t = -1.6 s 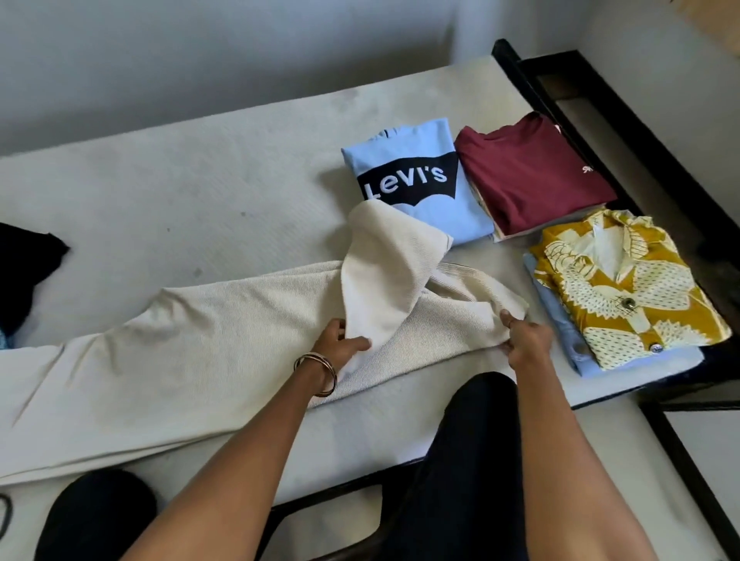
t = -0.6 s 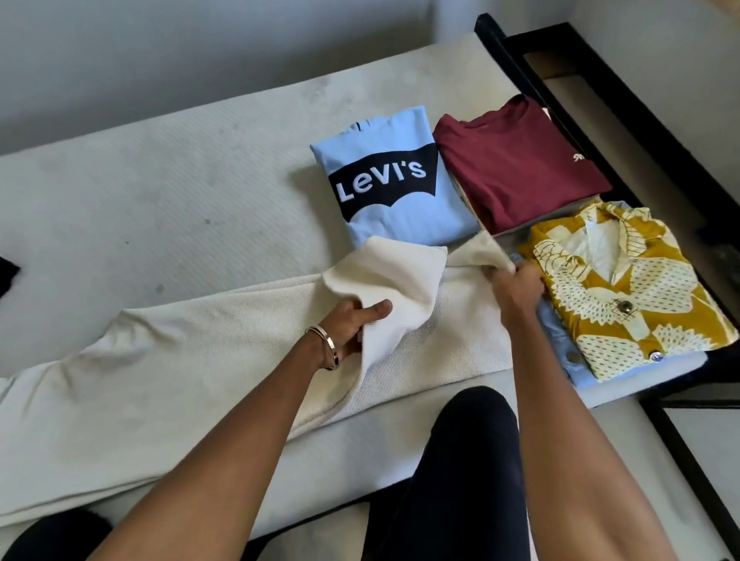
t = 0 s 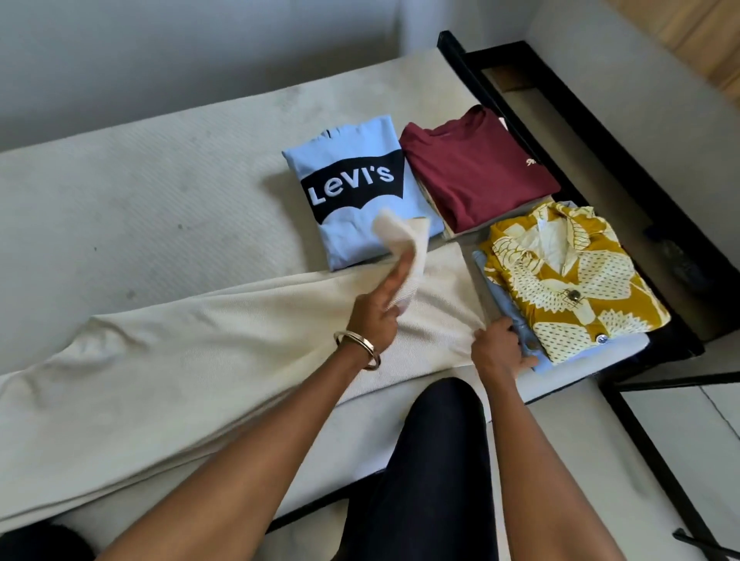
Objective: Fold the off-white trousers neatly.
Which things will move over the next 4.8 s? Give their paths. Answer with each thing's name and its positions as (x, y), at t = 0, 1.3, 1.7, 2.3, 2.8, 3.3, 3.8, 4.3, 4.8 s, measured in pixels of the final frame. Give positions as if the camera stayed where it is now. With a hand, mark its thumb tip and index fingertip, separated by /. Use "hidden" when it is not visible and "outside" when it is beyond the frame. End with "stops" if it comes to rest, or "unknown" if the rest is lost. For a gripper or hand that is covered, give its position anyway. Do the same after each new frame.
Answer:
off-white trousers: (202, 370) (204, 375) (200, 378) (200, 378) (200, 378) (230, 366) (167, 383) (149, 403) (313, 331)
left hand: (405, 313)/(416, 264) (366, 410)/(364, 374) (336, 352)/(329, 329) (317, 363)/(302, 348) (264, 370)/(262, 343) outside outside outside (336, 385)/(345, 350)
right hand: (485, 337)/(505, 329) (510, 341)/(526, 326) (416, 290)/(414, 270) (344, 346)/(347, 323) (332, 344)/(335, 309) (117, 423)/(126, 385) (129, 422)/(134, 380) (129, 348)/(133, 342) (420, 293)/(409, 307)

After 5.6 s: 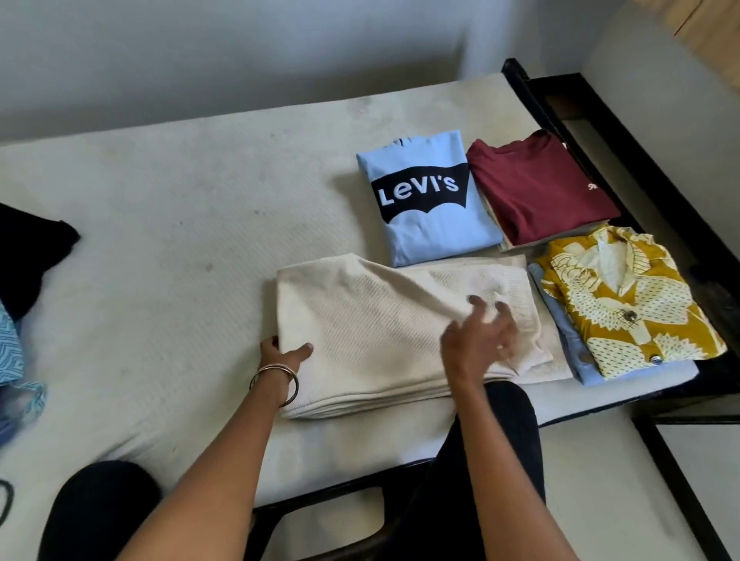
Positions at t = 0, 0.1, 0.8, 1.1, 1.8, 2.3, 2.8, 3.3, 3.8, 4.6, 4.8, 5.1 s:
off-white trousers: (405, 333) (405, 331) (431, 326) (464, 326) (380, 219) (259, 263) (153, 31) (269, 339) (279, 359) (279, 327) (284, 329) (281, 343)
left hand: (314, 348)/(290, 345) (313, 342)/(303, 346) (291, 321)/(317, 285) (329, 263)/(339, 257) outside outside outside (194, 512)/(229, 445) (161, 407)/(168, 397) (178, 334)/(174, 343) (190, 328)/(178, 343) (210, 338)/(216, 349)
right hand: (453, 331)/(465, 304) (381, 329)/(389, 305) (353, 332)/(356, 325) (368, 301)/(395, 292) (498, 22)/(500, 32) outside outside (341, 437)/(331, 426) (313, 335)/(297, 337) (307, 289)/(310, 276) (300, 291)/(327, 288) (292, 308)/(308, 318)

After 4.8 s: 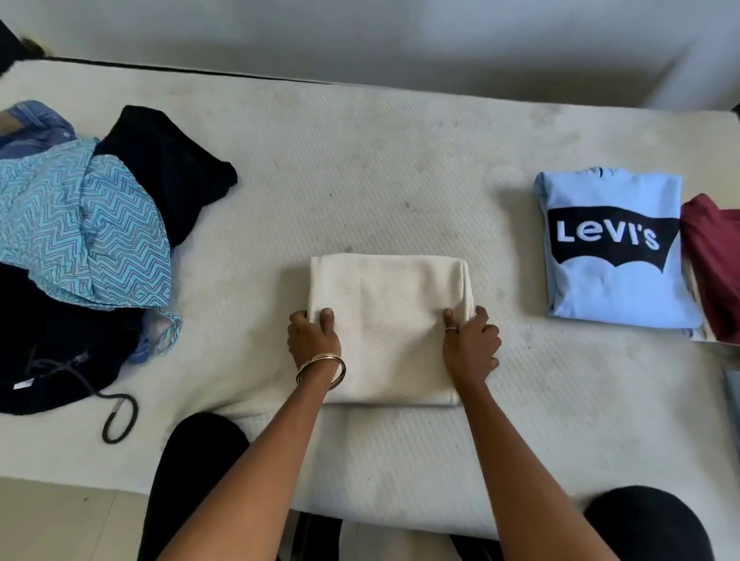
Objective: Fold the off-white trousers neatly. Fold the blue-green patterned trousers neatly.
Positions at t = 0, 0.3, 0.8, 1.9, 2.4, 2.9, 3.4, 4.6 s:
off-white trousers: (390, 330) (384, 345) (543, 366) (581, 346) stops
blue-green zigzag patterned trousers: (87, 228) (87, 228) (87, 228) (87, 228) (87, 228) (75, 226) (60, 225) (465, 226)
left hand: (327, 311)/(307, 320) (348, 332)/(343, 341) (547, 379)/(525, 365) (461, 418)/(470, 409) (113, 351)/(118, 331) (85, 284)/(75, 292) (159, 211)/(113, 176) outside
right hand: (448, 312)/(472, 316) (441, 332)/(449, 344) (689, 408)/(693, 388) (536, 398)/(530, 377) (222, 349)/(230, 307) (185, 339)/(192, 309) (165, 267)/(173, 244) unknown

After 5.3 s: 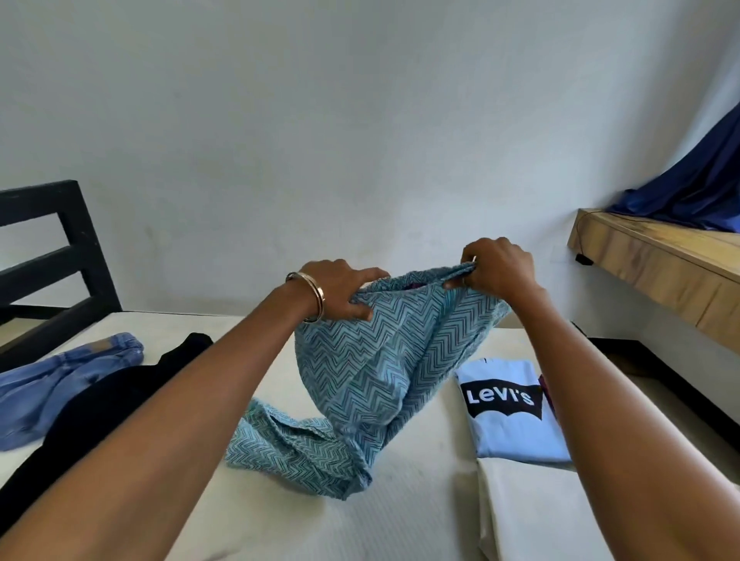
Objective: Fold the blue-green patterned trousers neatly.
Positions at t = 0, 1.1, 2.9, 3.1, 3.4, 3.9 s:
blue-green zigzag patterned trousers: (370, 382) (336, 370) (338, 386) (342, 386) (339, 384) (358, 357)
left hand: (375, 312)/(385, 269) (361, 277)/(359, 246) unknown
right hand: (440, 283)/(462, 263) (446, 235)/(453, 241) (361, 280)/(356, 272) (353, 269)/(358, 269) (364, 266)/(363, 255) (378, 219)/(392, 195)

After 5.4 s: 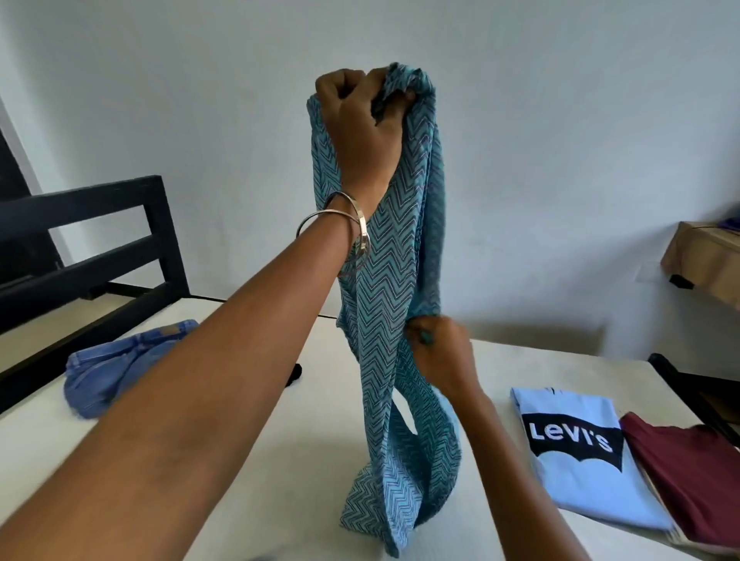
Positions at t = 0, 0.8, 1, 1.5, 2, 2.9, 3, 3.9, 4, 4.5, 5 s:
blue-green zigzag patterned trousers: (391, 312) (427, 335) (442, 330) (367, 492) (361, 492) (312, 484) (312, 480) (354, 476) (350, 480) (359, 488) (382, 486)
left hand: (403, 99)/(391, 93) (331, 177)/(330, 181) (308, 218)/(313, 212) (194, 496)/(205, 499) (228, 444)/(234, 449) (399, 557)/(408, 539) (421, 552)/(431, 532) (436, 549)/(455, 528) outside/(458, 549) (518, 547)/(481, 501) (522, 487)/(526, 483)
right hand: (417, 331)/(409, 334) (527, 323)/(521, 317) (557, 325)/(550, 295) outside/(330, 540) outside/(336, 560) (431, 545)/(428, 556) (458, 541)/(451, 548) (540, 523)/(579, 492) outside/(603, 545) outside/(635, 547) (584, 555)/outside

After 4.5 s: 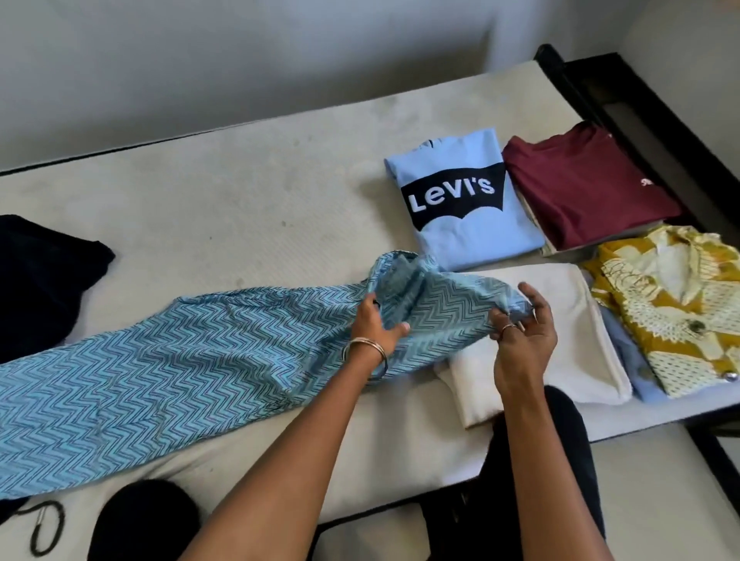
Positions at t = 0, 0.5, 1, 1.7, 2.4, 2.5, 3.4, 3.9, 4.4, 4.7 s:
blue-green zigzag patterned trousers: (225, 364) (244, 357) (245, 363) (251, 361) (255, 362) (254, 363) (249, 368) (245, 368) (227, 376) (251, 375)
left hand: (413, 330)/(375, 300) (404, 284)/(407, 280) (442, 299)/(447, 270) (484, 301)/(464, 328) (503, 350)/(494, 317) (492, 353)/(488, 307) (441, 370)/(447, 320) (319, 398)/(339, 377) (315, 396)/(329, 375) (344, 422)/(359, 390)
right hand: (494, 318)/(517, 293) (471, 312)/(499, 326) (502, 324)/(498, 323) (493, 332)/(502, 346) (505, 324)/(515, 325) (511, 304)/(517, 316) (516, 283)/(520, 306) (533, 352)/(536, 353) (531, 268)/(528, 269) (544, 359)/(555, 360)

